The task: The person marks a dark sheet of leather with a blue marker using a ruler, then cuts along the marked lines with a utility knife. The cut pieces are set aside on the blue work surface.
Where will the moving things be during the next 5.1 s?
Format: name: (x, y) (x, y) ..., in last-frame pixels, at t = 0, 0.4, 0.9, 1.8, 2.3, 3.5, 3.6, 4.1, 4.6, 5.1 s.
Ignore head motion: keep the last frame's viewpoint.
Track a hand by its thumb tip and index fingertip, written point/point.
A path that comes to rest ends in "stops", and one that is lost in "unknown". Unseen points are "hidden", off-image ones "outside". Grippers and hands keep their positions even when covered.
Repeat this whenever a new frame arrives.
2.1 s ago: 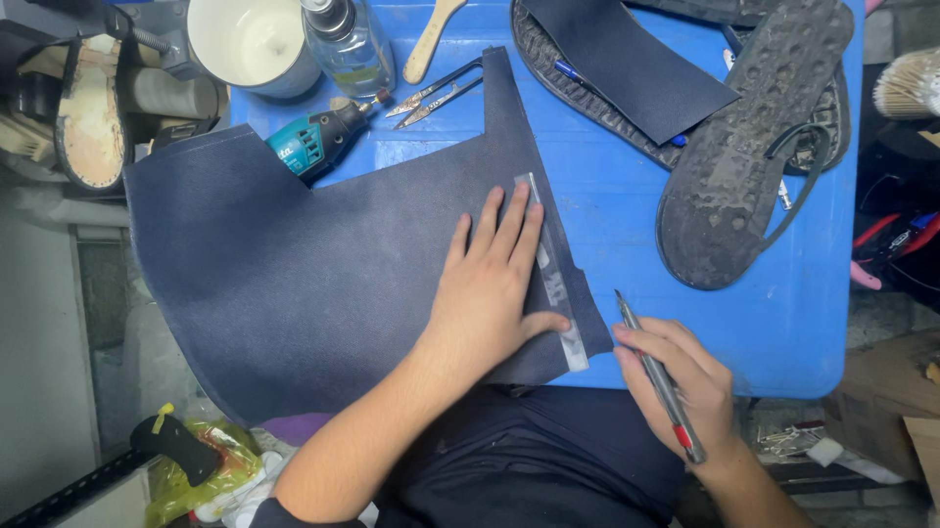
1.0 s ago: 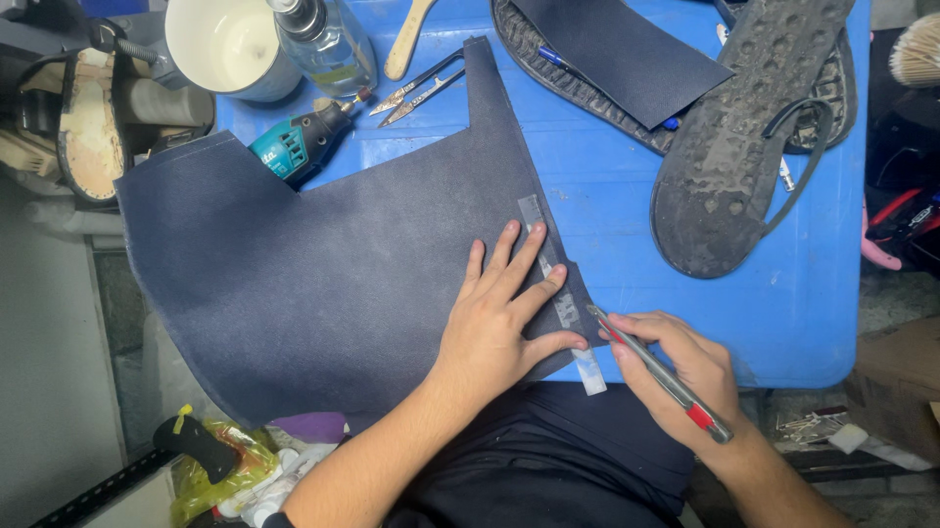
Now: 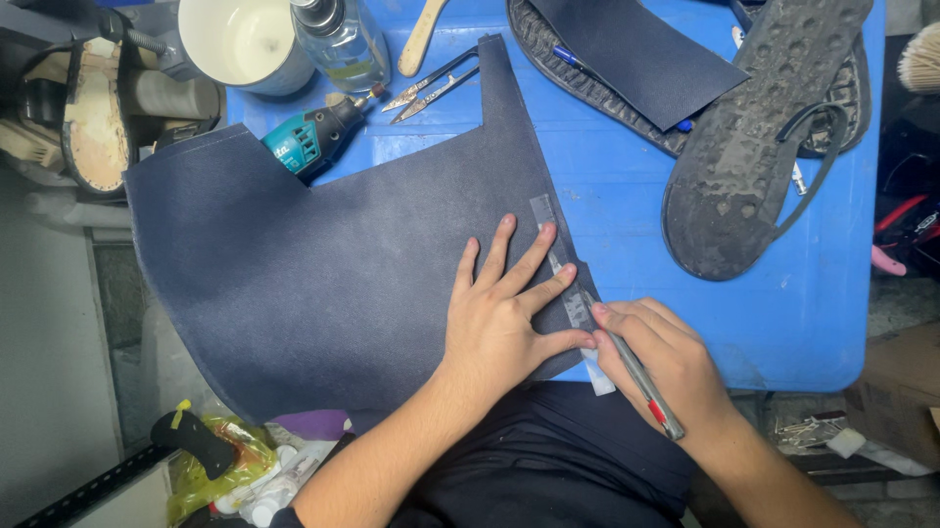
silver and red utility knife: (636, 370) (646, 399) (673, 405) (641, 387) (647, 423) (641, 365) (638, 365) (642, 397) (660, 446) (654, 377)
left hand: (593, 349)/(567, 274) (595, 351)/(566, 276) (594, 350)/(569, 271) (590, 334)/(573, 290) (586, 332)/(569, 289) (595, 342)/(563, 293) (596, 342)/(562, 294) (591, 339)/(562, 293) (592, 343)/(563, 295) (573, 343)/(556, 285)
right hand: (599, 338)/(600, 316) (610, 369)/(610, 345) (631, 370)/(638, 348) (610, 355)/(612, 337) (614, 388)/(612, 357) (604, 333)/(611, 317) (602, 333)/(608, 317) (605, 361)/(606, 339) (624, 411)/(623, 380) (616, 361)/(628, 338)

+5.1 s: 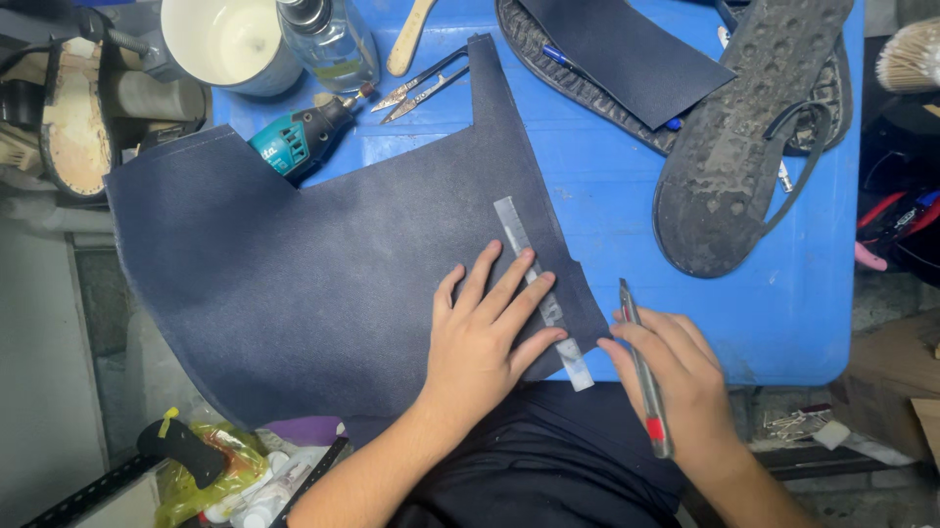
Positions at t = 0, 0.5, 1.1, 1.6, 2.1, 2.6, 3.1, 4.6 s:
silver and red utility knife: (643, 370) (661, 357) (667, 354) (691, 348) (685, 354) (646, 356) (642, 326) (678, 252)
small metal ruler: (543, 293) (543, 296) (541, 298) (540, 297) (541, 295) (540, 280) (540, 280) (553, 232)
left hand: (563, 338)/(546, 280) (569, 380)/(581, 320) (569, 377)/(579, 317) (572, 373)/(578, 316) (581, 374)/(565, 282) (529, 323)/(473, 218) (424, 166)/(419, 138) (590, 304)/(545, 209)
right hand: (606, 355)/(618, 332) (616, 334)/(628, 316) (610, 331)/(627, 313) (626, 342)/(641, 324) (621, 325)/(652, 310) (599, 323)/(623, 309) (599, 293)/(619, 282) (624, 227)/(634, 206)

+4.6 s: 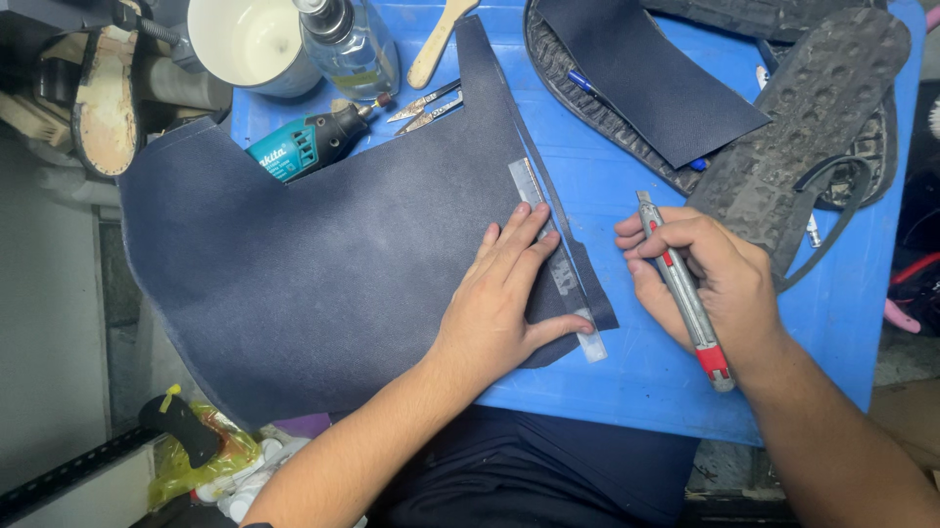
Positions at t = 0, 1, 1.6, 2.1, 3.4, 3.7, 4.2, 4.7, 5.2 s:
silver and red utility knife: (684, 293) (641, 325) (633, 315) (629, 313) (616, 326) (622, 337) (649, 360) (641, 352) (635, 360)
right hand: (631, 261)/(642, 242) (597, 299)/(603, 269) (594, 291)/(605, 271) (588, 288)/(598, 268) (579, 301)/(588, 286) (588, 313)/(599, 298) (609, 331)/(618, 313) (603, 322)/(612, 306) (600, 336)/(603, 317)

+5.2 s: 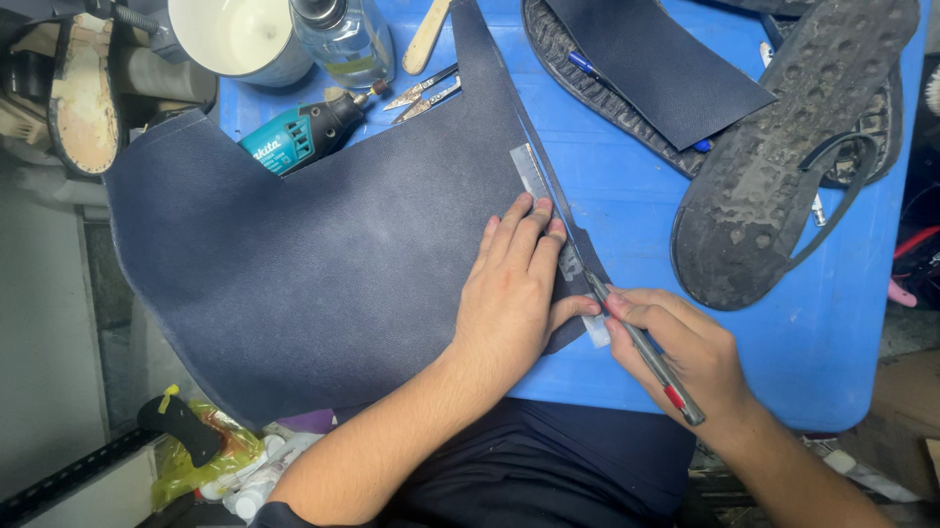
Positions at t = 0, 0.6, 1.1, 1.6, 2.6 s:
silver and red utility knife: (646, 352) (659, 383) (672, 409) (658, 356) (647, 354)
right hand: (610, 328)/(614, 309) (622, 361)/(626, 336) (635, 384)/(636, 360) (620, 331)/(631, 313) (611, 329)/(620, 312)

